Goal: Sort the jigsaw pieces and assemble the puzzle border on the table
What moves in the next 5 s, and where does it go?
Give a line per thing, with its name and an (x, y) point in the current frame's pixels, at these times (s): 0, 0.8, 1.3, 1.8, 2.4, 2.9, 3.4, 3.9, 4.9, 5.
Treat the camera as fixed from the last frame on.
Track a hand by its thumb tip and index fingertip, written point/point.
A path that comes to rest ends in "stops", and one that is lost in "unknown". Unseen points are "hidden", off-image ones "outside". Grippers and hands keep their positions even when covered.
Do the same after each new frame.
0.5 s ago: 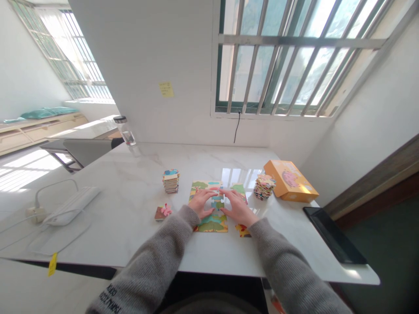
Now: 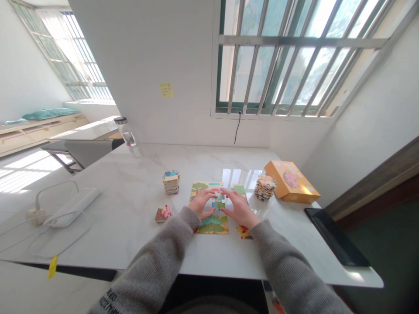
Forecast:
green and teal jigsaw piece: (219, 204) (218, 202) (216, 205) (217, 200) (219, 200) (216, 203) (228, 199) stops
left hand: (213, 208)/(217, 197) (214, 200)/(212, 194) (216, 202)/(217, 198) (214, 202)/(211, 197) (218, 207)/(211, 206) (216, 203)/(215, 194) (213, 207)/(215, 197) (204, 205)/(207, 196) (226, 204)/(230, 196) (226, 202)/(229, 194)
right hand: (223, 208)/(220, 188) (220, 206)/(219, 188) (222, 202)/(217, 194) (223, 198)/(223, 194) (223, 197)/(226, 203) (221, 208)/(215, 193) (230, 203)/(228, 190) (232, 204)/(228, 190) (244, 203)/(236, 197) (243, 205)/(236, 198)

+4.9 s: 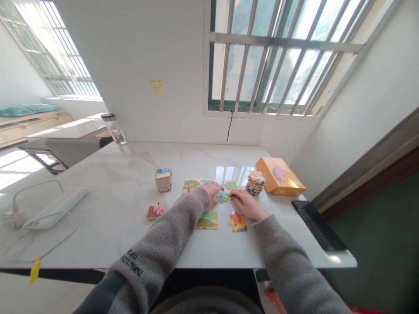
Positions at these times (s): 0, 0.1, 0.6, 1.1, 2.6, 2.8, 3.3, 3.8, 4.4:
green and teal jigsaw piece: (223, 197) (222, 196) (223, 185) (225, 185) hidden hidden (224, 185) stops
left hand: (218, 200)/(222, 192) (218, 199)/(222, 190) (219, 188)/(222, 183) (221, 188)/(225, 185) (209, 228)/(211, 215) (208, 228)/(210, 214) (203, 224)/(205, 210) (169, 186)/(172, 177) (161, 177)/(161, 170)
right hand: (236, 199)/(228, 193) (235, 200)/(228, 194) (234, 200)/(228, 195) (236, 199)/(230, 196) (219, 196)/(213, 191) (213, 193)/(209, 190) (208, 195)/(203, 189) (213, 202)/(208, 198) (214, 199)/(208, 196)

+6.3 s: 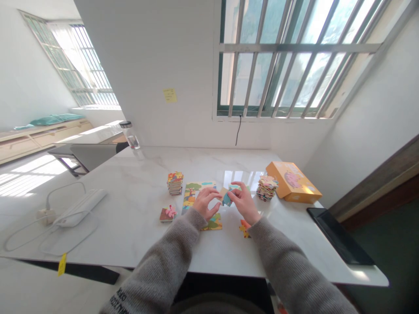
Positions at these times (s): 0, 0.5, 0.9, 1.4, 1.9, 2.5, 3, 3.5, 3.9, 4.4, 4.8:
blue and cream jigsaw piece: (225, 197) (220, 197) (221, 202) (224, 188) stops
left hand: (219, 202)/(221, 198) (216, 204)/(217, 197) (215, 207)/(217, 202) (220, 192)/(223, 186) (220, 192)/(227, 188) (220, 193)/(226, 190) (211, 188)/(214, 180) (212, 191)/(215, 185) (213, 191)/(218, 184) (215, 192)/(217, 184) (217, 192)/(218, 185)
right hand: (228, 192)/(231, 186) (225, 197)/(227, 189) (234, 196)/(230, 190) (239, 199)/(235, 195) (238, 200)/(235, 195) (235, 198)/(233, 190) stops

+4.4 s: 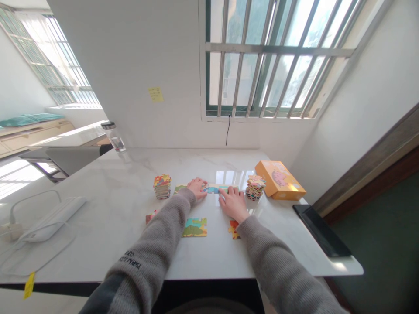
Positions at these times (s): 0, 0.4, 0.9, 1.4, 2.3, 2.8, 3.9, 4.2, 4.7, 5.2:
left hand: (205, 194)/(207, 185) (206, 193)/(208, 186) (202, 189)/(206, 184) (199, 187)/(203, 183) (201, 191)/(203, 190) (202, 191)/(198, 186) (205, 195)/(206, 190) (205, 196)/(207, 190) (206, 197)/(208, 190) (210, 199)/(211, 191)
right hand: (221, 198)/(220, 190) (221, 198)/(220, 190) (219, 196)/(220, 191) (208, 193)/(207, 187) (207, 192)/(208, 185) (208, 192)/(208, 184) (219, 200)/(217, 191) (220, 204)/(217, 193) (222, 198)/(218, 188) (239, 208)/(231, 204)

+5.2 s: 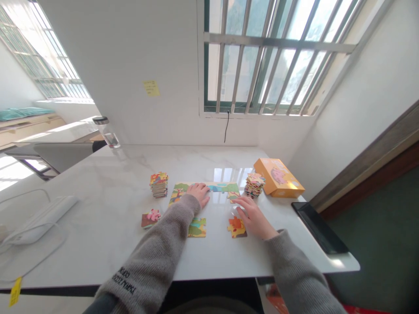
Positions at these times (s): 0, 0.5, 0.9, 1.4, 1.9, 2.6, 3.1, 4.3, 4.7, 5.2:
yellow and brown patterned jigsaw piece: (158, 177) (158, 177) (158, 177) (158, 177) (158, 177) (158, 177) (159, 177) (221, 213) (226, 216) (226, 225)
left hand: (208, 197)/(209, 189) (210, 224)/(214, 211) (185, 244)/(192, 233) (166, 253)/(170, 237) (167, 255)/(172, 240) (156, 208)/(160, 202) (154, 184)/(155, 181) (215, 224)/(216, 211) (222, 229)/(224, 212) (219, 234)/(222, 223)
right hand: (238, 207)/(230, 202) (237, 215)/(231, 208) (236, 214)/(230, 210) (234, 233)/(229, 218) (236, 233)/(232, 220) (237, 224)/(233, 217) (238, 223)/(234, 215) (239, 221)/(234, 212) (234, 216)/(229, 207) (234, 219)/(228, 207)

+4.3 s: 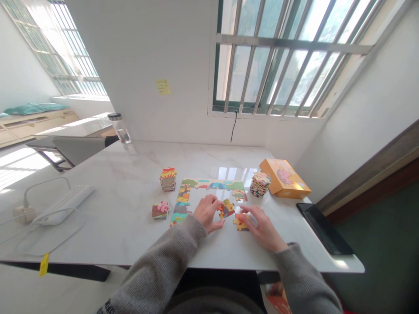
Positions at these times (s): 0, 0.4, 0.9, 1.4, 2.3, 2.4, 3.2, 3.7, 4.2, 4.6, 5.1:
yellow and brown patterned jigsaw piece: (227, 208) (232, 212) (232, 220) (229, 211) (246, 206) stops
left hand: (221, 219)/(223, 207) (228, 224)/(230, 208) (225, 229)/(228, 218) (225, 222)/(223, 212) (245, 212)/(240, 206) (245, 212)/(241, 206) (234, 206)/(241, 201) (237, 208)/(243, 200) (239, 210)/(242, 204) stops
right hand: (244, 217)/(240, 208) (240, 212)/(235, 203) (240, 214)/(234, 203) (250, 221)/(247, 208) (251, 216)/(246, 202) (250, 213)/(245, 203) (246, 212)/(242, 206) (249, 218)/(245, 211) (250, 235)/(249, 229) (253, 232)/(245, 221) (253, 229)/(241, 218)

